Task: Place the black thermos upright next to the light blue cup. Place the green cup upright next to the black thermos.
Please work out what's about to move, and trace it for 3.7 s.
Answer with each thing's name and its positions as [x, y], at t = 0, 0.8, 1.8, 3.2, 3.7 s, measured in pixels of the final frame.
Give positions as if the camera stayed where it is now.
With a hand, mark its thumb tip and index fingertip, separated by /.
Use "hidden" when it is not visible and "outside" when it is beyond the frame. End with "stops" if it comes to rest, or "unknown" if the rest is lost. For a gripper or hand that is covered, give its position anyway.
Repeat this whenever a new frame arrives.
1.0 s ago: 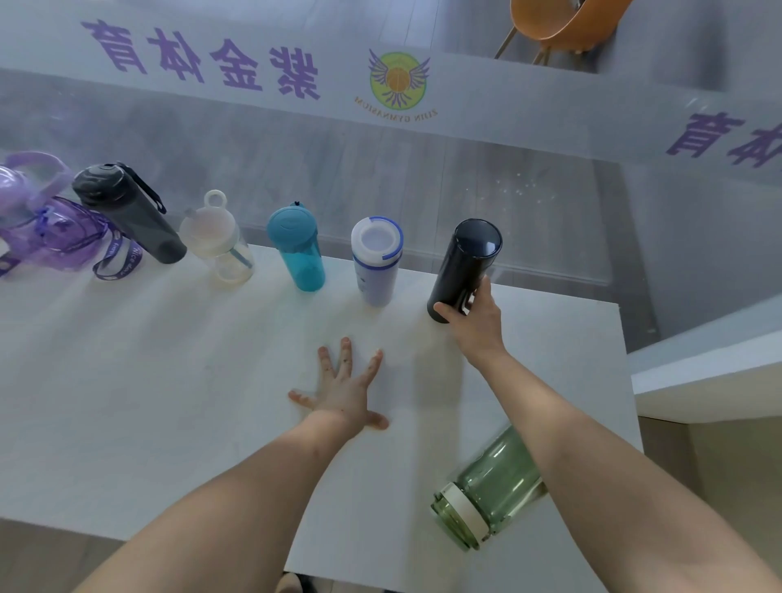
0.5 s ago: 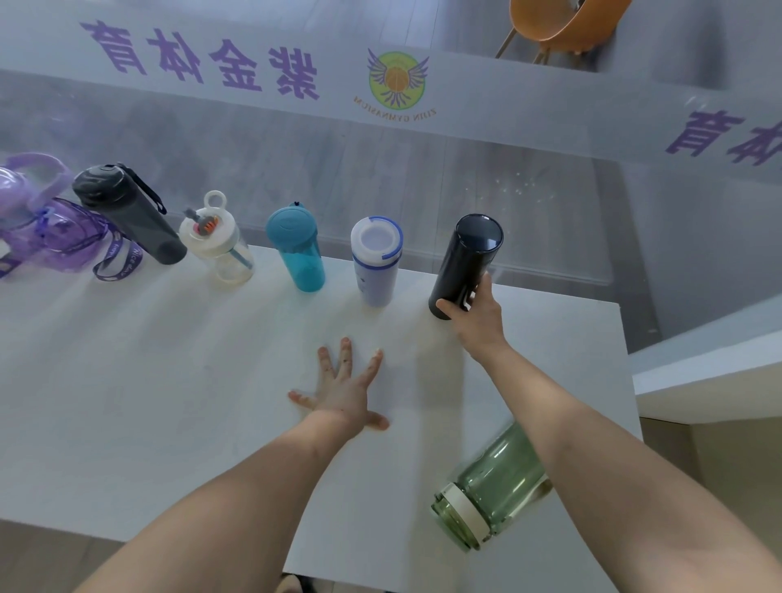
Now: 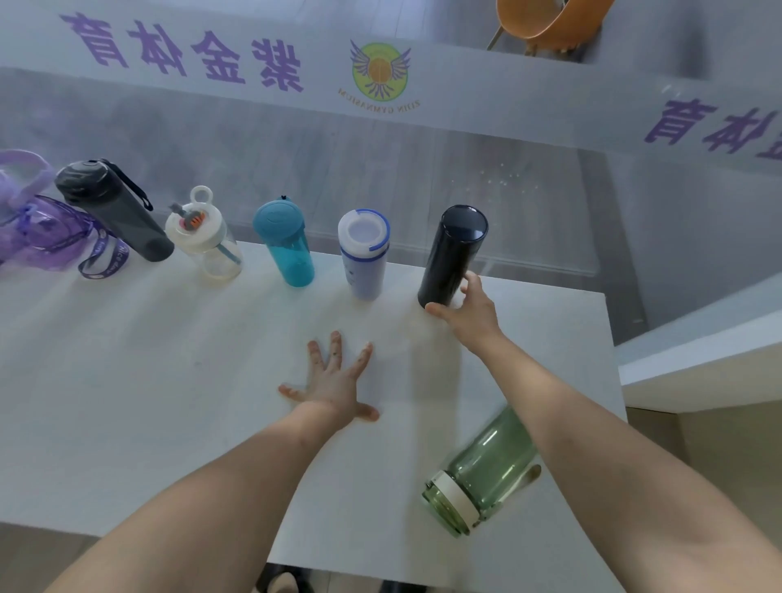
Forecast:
green translucent cup: [485, 471] [484, 478] [564, 329] [548, 277] [544, 271]
left hand: [379, 417]/[369, 342] [376, 435]/[375, 388] [419, 432]/[416, 361] stops
right hand: [430, 305]/[455, 279] [535, 475]/[489, 426] [511, 344]/[574, 338] [514, 320]/[546, 301] [510, 315]/[540, 296]

